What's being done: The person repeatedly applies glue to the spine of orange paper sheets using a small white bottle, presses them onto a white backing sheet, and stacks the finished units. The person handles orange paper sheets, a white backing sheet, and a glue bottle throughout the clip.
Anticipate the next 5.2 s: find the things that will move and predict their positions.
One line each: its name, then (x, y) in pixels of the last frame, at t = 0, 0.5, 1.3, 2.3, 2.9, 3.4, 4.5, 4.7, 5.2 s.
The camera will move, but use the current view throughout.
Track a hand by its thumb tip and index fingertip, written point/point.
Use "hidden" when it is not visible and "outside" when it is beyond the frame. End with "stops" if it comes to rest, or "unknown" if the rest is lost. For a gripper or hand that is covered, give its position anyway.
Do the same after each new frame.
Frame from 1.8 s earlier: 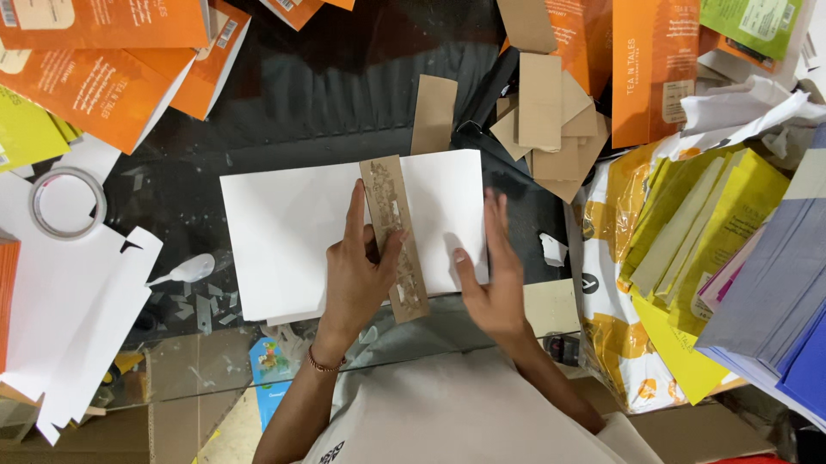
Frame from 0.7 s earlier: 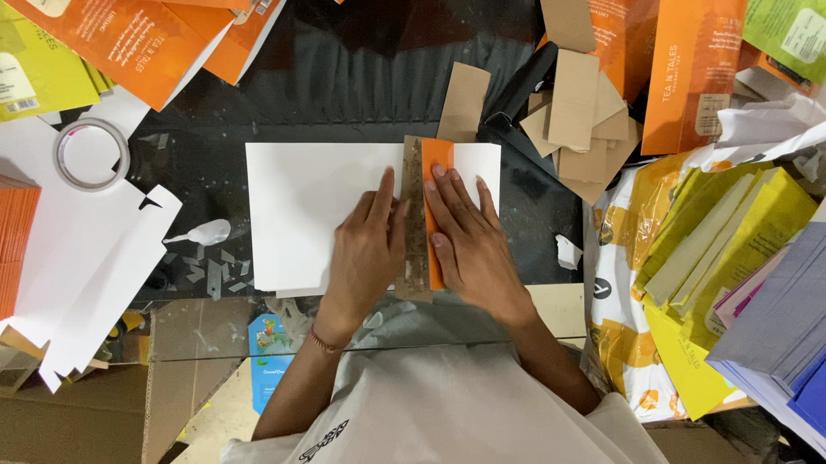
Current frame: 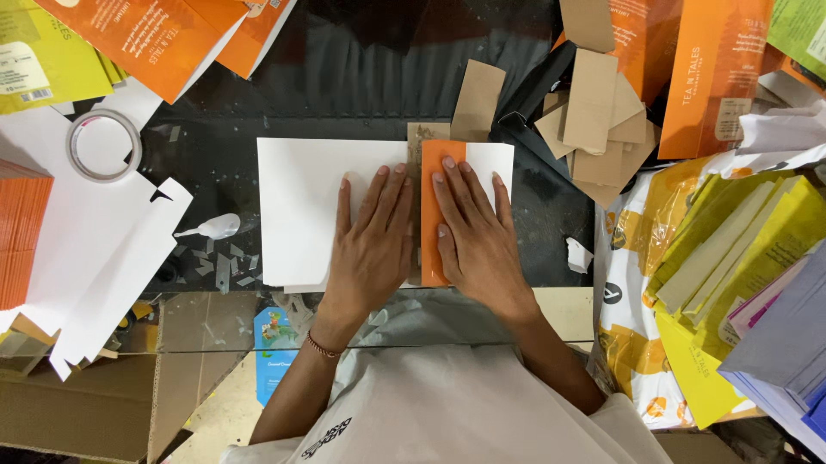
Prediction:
small white glue bottle: (218, 227) (218, 227) (218, 227) (218, 227) (212, 230) (199, 234) (367, 268) (364, 262) (363, 246)
left hand: (404, 226)/(415, 179) (395, 241)/(416, 191) (396, 241)/(419, 190) (422, 260)/(420, 200) (206, 250)/(157, 248) (201, 238)/(189, 220) (387, 257)/(383, 253) (387, 254)/(384, 251) (385, 237)/(383, 238)
right hand: (444, 224)/(431, 173) (441, 224)/(432, 174) (440, 222)/(427, 176) (433, 258)/(433, 206) (433, 260)/(435, 210) (437, 262)/(439, 219) stops

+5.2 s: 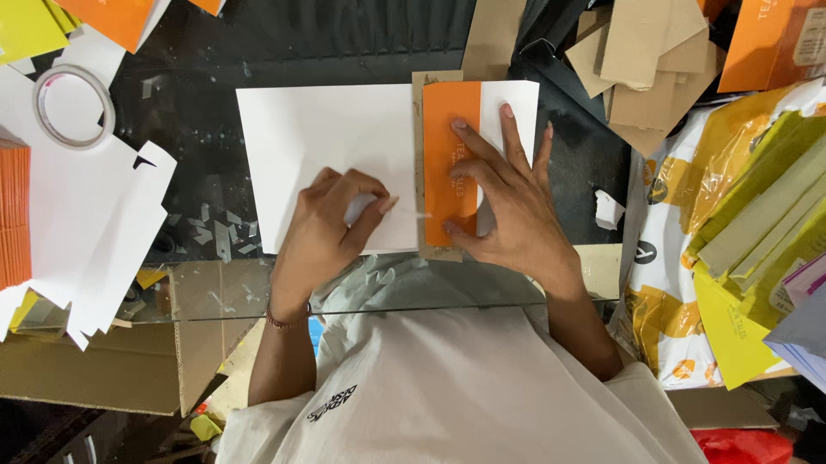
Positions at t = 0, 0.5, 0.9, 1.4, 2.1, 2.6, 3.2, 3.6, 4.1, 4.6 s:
small white glue bottle: (365, 208) (363, 162) (360, 171) (361, 157) (358, 135) (357, 90) (187, 161) (209, 190) (216, 193) (216, 193)
left hand: (388, 200)/(386, 201) (390, 149)/(387, 154) (389, 156)/(388, 161) (392, 140)/(387, 151) (386, 121)/(382, 130) (381, 66)/(380, 81) (192, 168)/(172, 141) (217, 200)/(201, 184) (228, 244)/(231, 230) (278, 225)/(247, 204)
right hand: (447, 224)/(450, 182) (455, 202)/(452, 182) (454, 202)/(453, 182) (455, 203)/(454, 183) (452, 204)/(454, 182) (452, 203)/(453, 183) (452, 202)/(449, 173) (447, 199)/(438, 151) stops

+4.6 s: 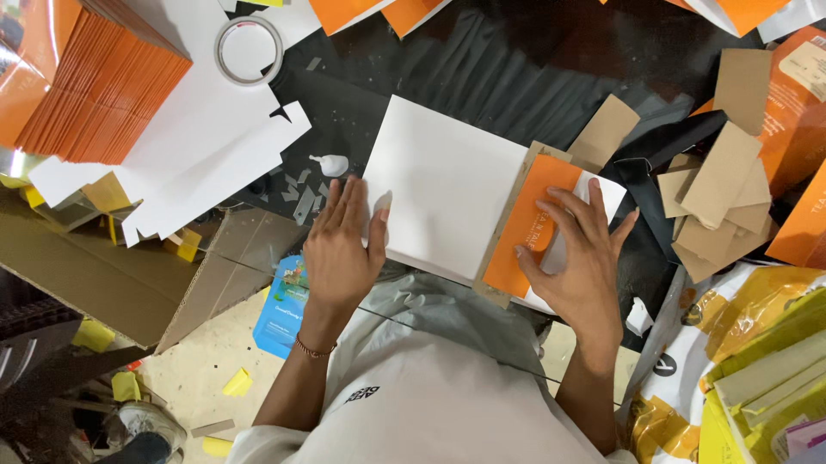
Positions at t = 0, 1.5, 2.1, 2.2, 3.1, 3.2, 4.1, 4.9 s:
orange printed paper sheet with white back: (460, 196) (502, 209) stops
left hand: (384, 211)/(363, 184) (471, 180)/(490, 142) (531, 208)/(548, 160) (529, 210)/(547, 163) (524, 213)/(542, 172) (523, 213)/(540, 173) (523, 213)/(543, 178) (515, 200)/(544, 171)

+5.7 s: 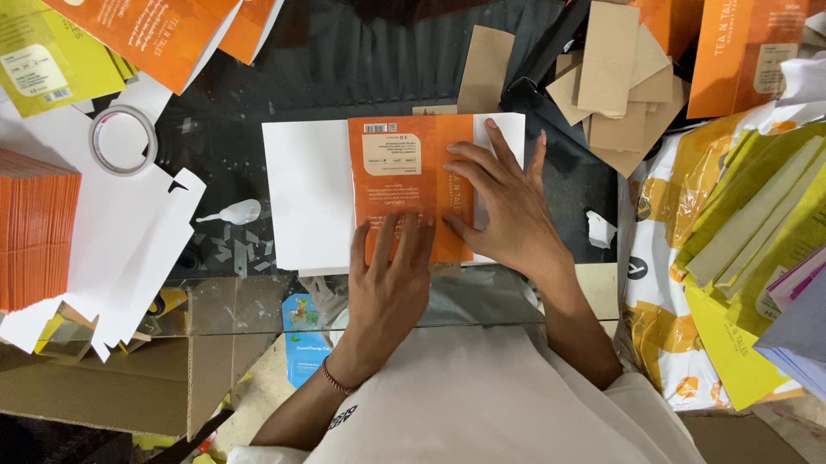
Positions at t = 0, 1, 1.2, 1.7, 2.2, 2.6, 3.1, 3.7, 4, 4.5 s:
left hand: (413, 257)/(431, 225) (416, 226)/(427, 197) (425, 199)/(432, 178) (420, 158)/(433, 135) (423, 151)/(429, 115) (417, 204)/(429, 172) (409, 262)/(426, 236) (370, 244)/(370, 216) (369, 224)/(334, 190) (391, 208)/(369, 164)
right hand: (447, 218)/(445, 171) (452, 216)/(446, 169) (451, 212)/(448, 168) (454, 211)/(451, 167) (454, 215)/(449, 169) (452, 216)/(448, 171) (447, 211)/(448, 170) (446, 211)/(442, 165) (453, 206)/(463, 159) (459, 218)/(460, 165)

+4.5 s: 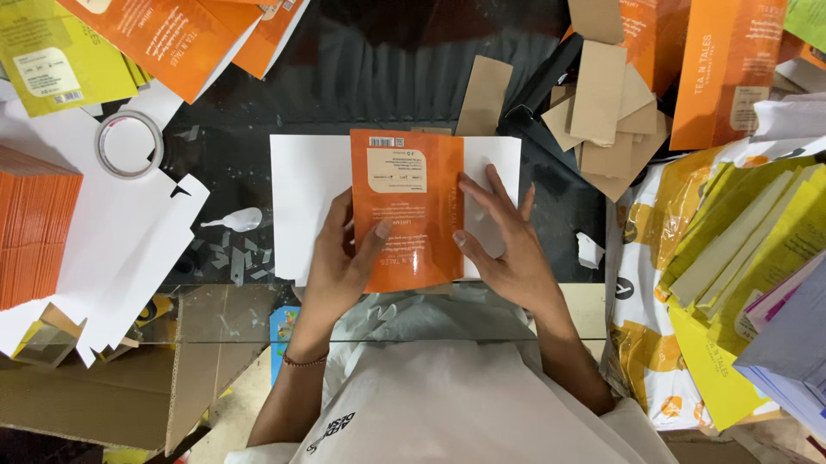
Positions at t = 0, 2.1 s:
glue-stained cardboard strip: (434, 131) (469, 209)
right hand: (456, 235)/(458, 185) (510, 287)/(523, 309)

